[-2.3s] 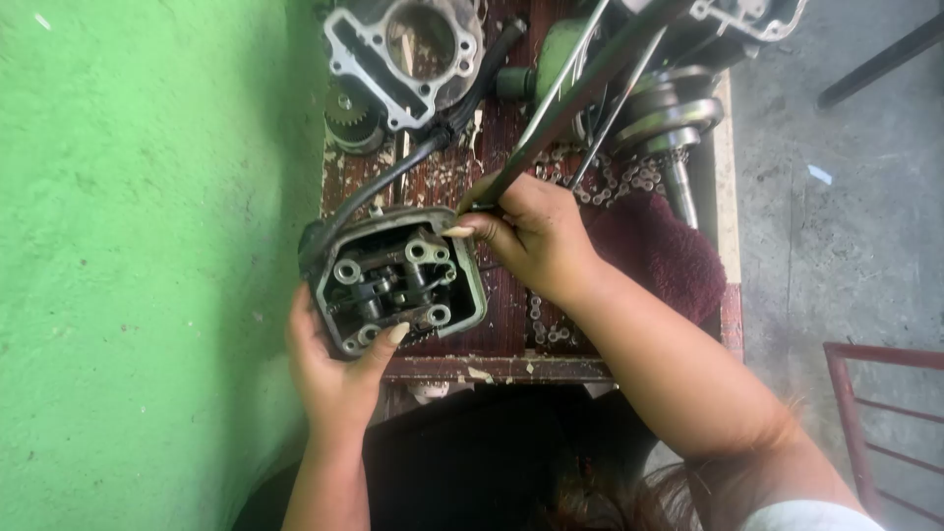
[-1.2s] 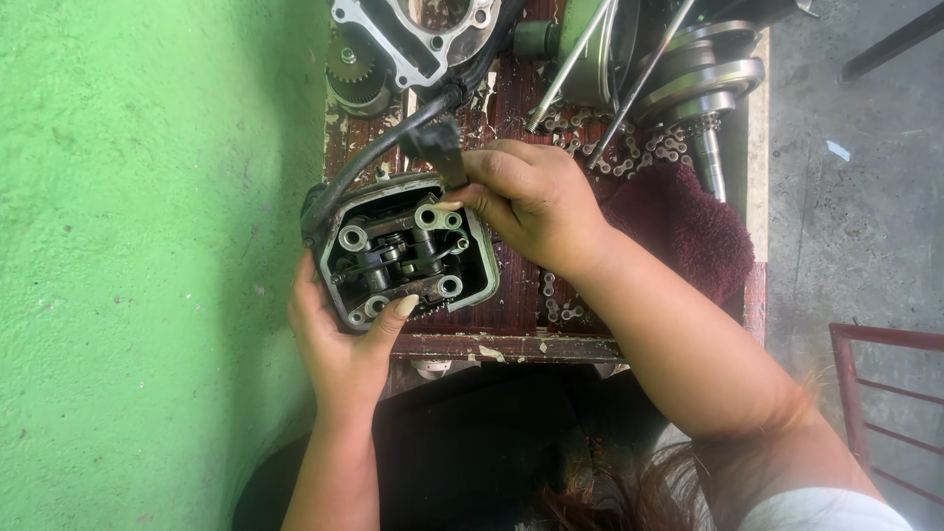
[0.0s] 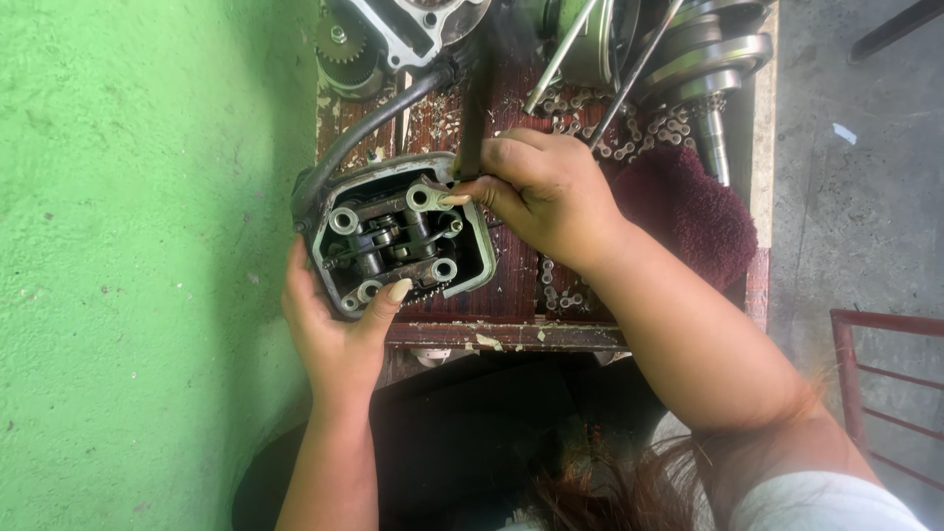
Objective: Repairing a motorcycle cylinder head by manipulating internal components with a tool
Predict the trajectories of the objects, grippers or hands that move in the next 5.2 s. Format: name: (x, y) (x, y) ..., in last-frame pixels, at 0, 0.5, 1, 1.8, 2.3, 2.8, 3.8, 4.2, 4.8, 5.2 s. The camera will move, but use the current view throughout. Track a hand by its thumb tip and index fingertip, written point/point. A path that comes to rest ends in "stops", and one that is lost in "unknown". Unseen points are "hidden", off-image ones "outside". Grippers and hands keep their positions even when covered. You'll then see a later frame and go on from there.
motorcycle cylinder head with attached pipe: (395, 237) (395, 234) (392, 234) (394, 235) (394, 231) (381, 224) (410, 250) (406, 247) (401, 243) (397, 239)
long black chain guide strip: (482, 74) (516, 163) (475, 78) (603, 206) (528, 57) (681, 49) (528, 11) (486, 102) (510, 253) (505, 239)
left hand: (406, 283)/(316, 226) (407, 283)/(316, 227) (419, 275)/(298, 229) (406, 282)/(316, 229) (423, 274)/(305, 228) (327, 210)/(272, 191) (396, 267)/(321, 213) (384, 257)/(320, 212) (372, 246)/(317, 207) (366, 241)/(314, 205)
right hand: (459, 191)/(473, 163) (461, 186)/(460, 166) (462, 188)/(469, 174) (479, 180)/(465, 178) (462, 175)/(466, 158) (471, 136)/(483, 115) (476, 163)/(501, 153) (463, 186)/(485, 169) (461, 190)/(461, 177) (460, 188)/(460, 173)

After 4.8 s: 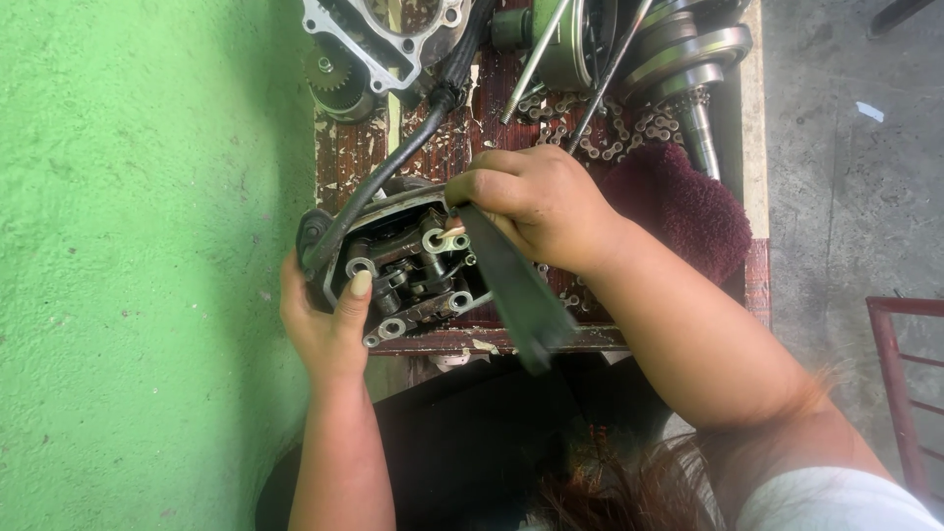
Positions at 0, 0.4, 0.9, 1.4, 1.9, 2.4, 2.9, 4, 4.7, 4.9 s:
long black chain guide strip: (504, 273) (499, 258) (375, 123) (430, 132) (452, 185) (453, 135) (438, 127) (528, 214) (491, 191) (575, 116)
left hand: (375, 269)/(321, 233) (369, 264)/(318, 231) (364, 259)/(312, 226) stops
right hand: (452, 215)/(453, 200) (452, 212)/(452, 196) (450, 218)/(459, 196) (442, 213)/(461, 193) (445, 209)/(461, 194) (449, 204)/(457, 191) (442, 210)/(461, 194) (449, 204)/(442, 189) (462, 185)/(463, 186) (456, 190)/(454, 175)

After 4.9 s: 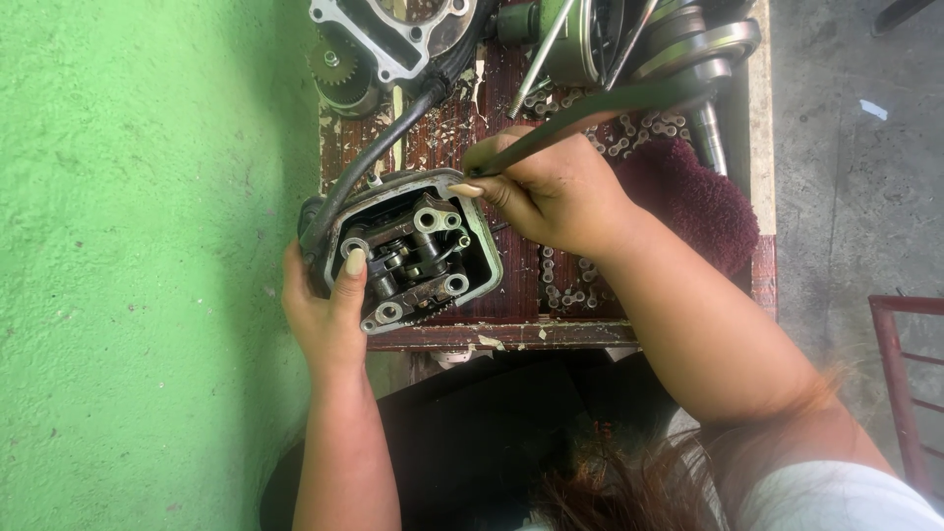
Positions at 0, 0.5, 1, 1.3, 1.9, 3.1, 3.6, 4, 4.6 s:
long black chain guide strip: (583, 112) (467, 121) (400, 95) (400, 76) (420, 75) (471, 86) (518, 83) (499, 83) (490, 87)
right hand: (463, 185)/(462, 171) (459, 200)/(479, 182) (454, 207)/(471, 195) (452, 207)/(469, 188) (454, 204)/(465, 195) (457, 194)/(477, 186) (454, 185)/(469, 180) (461, 189)/(464, 180) (457, 185)/(457, 174)

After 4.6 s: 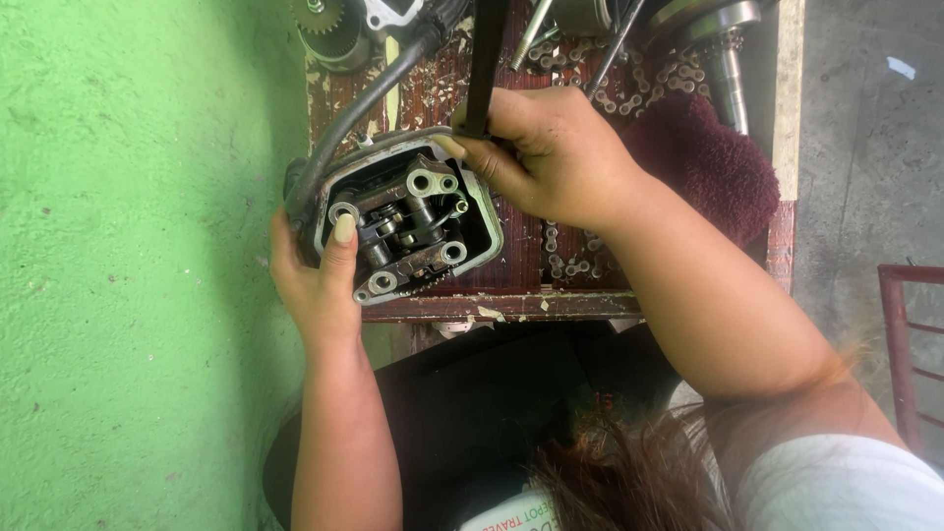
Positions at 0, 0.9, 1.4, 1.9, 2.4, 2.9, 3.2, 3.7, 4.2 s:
long black chain guide strip: (488, 32) (425, 36) (477, 41) (473, 36) (497, 34) (587, 36) (669, 68) (715, 62) (725, 65)
right hand: (451, 147)/(451, 134) (453, 164)/(485, 163) (451, 160)/(459, 155) (451, 144)/(467, 142) (464, 113)/(498, 119) (457, 147)/(458, 132) (458, 146)/(461, 135) (482, 135)/(474, 141) (482, 130)/(476, 134)

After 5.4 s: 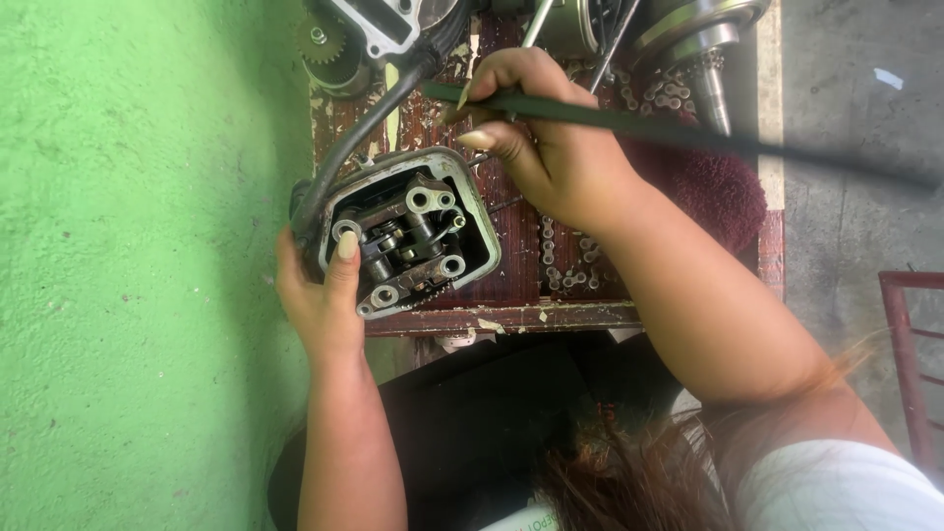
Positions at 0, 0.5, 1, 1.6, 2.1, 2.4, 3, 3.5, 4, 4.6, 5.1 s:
long black chain guide strip: (664, 133) (470, 8) (400, 49) (314, 93) (390, 56) (348, 60) (309, 64) (252, 76) (284, 137) (327, 200) (261, 135)
right hand: (459, 136)/(481, 90) (425, 64)/(458, 63) (423, 154)/(437, 123) (432, 158)/(416, 136) (429, 148)/(428, 127) (429, 161)/(437, 139) (431, 156)/(420, 132) (428, 169)/(428, 149) (429, 167)/(425, 146) (434, 166)/(426, 141) (428, 171)/(429, 149)

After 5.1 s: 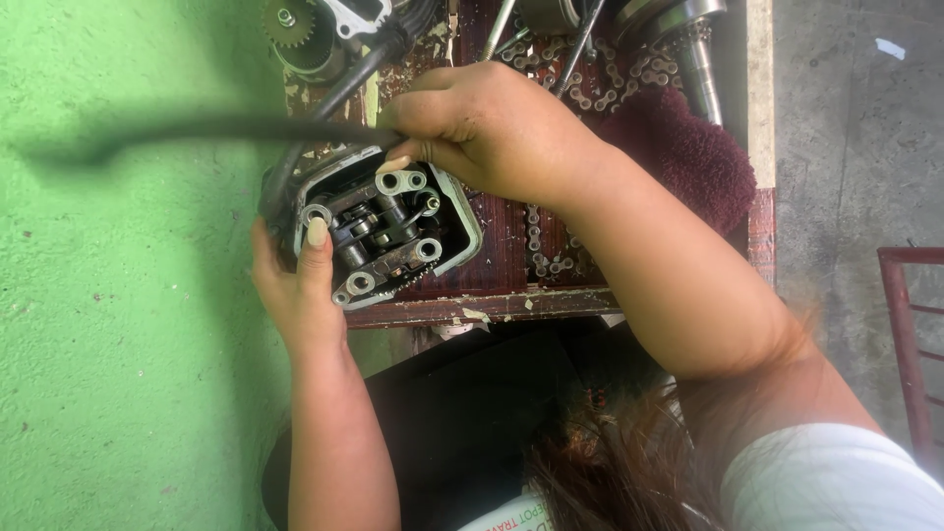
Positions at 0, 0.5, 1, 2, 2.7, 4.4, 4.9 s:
long black chain guide strip: (221, 128) (242, 124) (222, 91) (261, 56) (338, 68) (410, 82) (266, 70)
left hand: (319, 227)/(294, 194) (322, 225)/(298, 196) (322, 226)/(298, 196) (325, 227)/(299, 195) (332, 239)/(311, 211) (315, 228)/(290, 195) (316, 227)/(290, 195)
right hand: (399, 161)/(398, 138) (401, 156)/(391, 129) (405, 160)/(407, 142) (393, 161)/(387, 130) (405, 159)/(396, 129) (399, 117)/(395, 95) (389, 149)/(367, 109)

